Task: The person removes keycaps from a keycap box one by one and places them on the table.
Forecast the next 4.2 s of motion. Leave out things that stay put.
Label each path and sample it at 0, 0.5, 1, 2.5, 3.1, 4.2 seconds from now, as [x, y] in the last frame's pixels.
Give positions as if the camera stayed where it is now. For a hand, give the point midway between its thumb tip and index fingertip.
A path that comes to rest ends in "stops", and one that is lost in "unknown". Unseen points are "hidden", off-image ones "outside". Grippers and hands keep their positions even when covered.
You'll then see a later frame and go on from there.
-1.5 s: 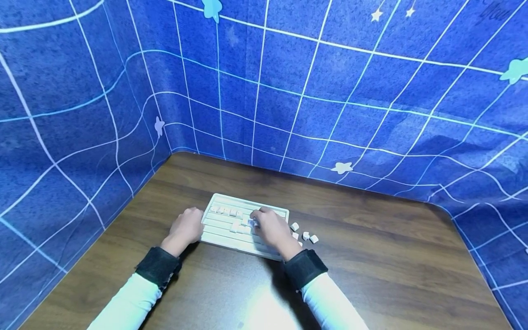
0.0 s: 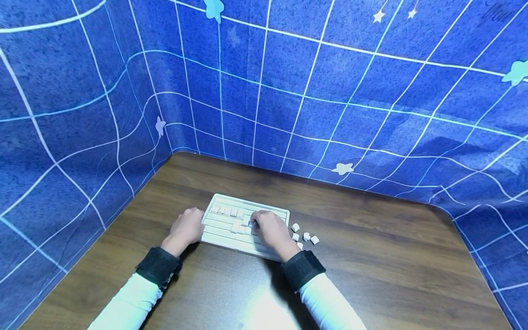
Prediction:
white keycap: [252, 224] [255, 224] [268, 227] [306, 244] [308, 245] hidden
right hand: [249, 225] [252, 226] [265, 228] [303, 246] [304, 246] [270, 234]

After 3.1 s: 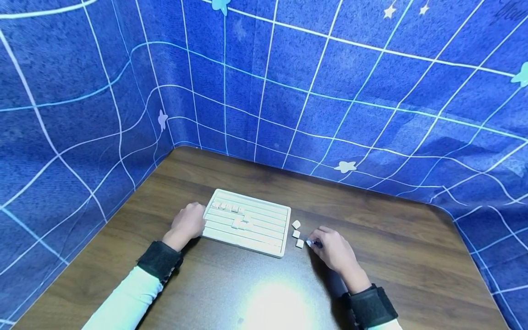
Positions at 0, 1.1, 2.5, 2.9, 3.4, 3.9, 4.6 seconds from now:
right hand: [306, 244] [272, 231] [244, 226] [246, 228] [246, 227] [246, 228] [252, 228]

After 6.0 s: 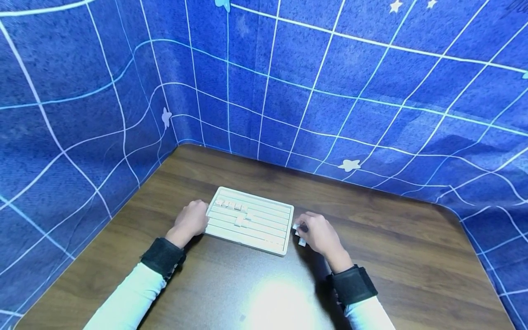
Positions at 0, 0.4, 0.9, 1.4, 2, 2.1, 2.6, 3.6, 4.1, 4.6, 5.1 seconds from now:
white keycap: [296, 226] [304, 228] stops
right hand: [292, 227] [301, 229] [304, 231] [303, 232] [298, 229] [293, 227] [270, 222] [248, 217] stops

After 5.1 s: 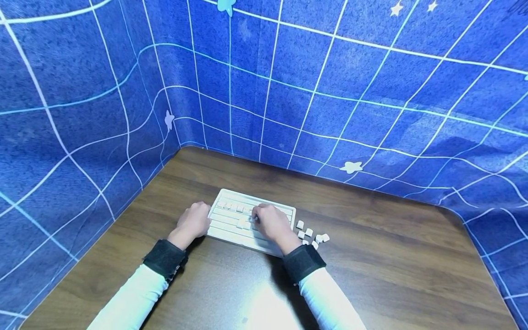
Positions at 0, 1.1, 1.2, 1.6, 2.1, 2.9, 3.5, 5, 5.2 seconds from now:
white keycap: [252, 218] [288, 219] [292, 219] [308, 220] [311, 224] stops
right hand: [251, 220] [284, 221] [289, 221] [305, 222] [308, 225] [308, 226] [284, 218] [242, 225] [242, 225]

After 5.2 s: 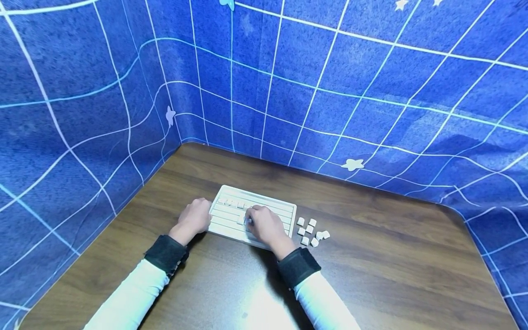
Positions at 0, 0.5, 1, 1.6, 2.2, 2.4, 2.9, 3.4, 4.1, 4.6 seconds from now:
white keycap: [248, 221] [249, 221] [260, 219] [286, 226] [296, 235] stops
right hand: [243, 222] [245, 222] [251, 220] [276, 228] [288, 236] [289, 238] [290, 239] [288, 238] [258, 226] [239, 222]

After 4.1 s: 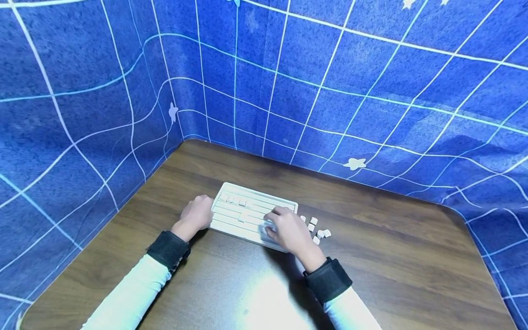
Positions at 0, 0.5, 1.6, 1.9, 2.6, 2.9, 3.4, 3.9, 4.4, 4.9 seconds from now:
white keycap: [242, 217] [242, 217] [242, 217] [243, 217] [248, 218] [258, 220] [282, 224] [310, 223] [324, 220] [323, 221]
right hand: [260, 223] [241, 220] [236, 220] [236, 219] [240, 220] [249, 222] [273, 227] [302, 224] [316, 221] [317, 221]

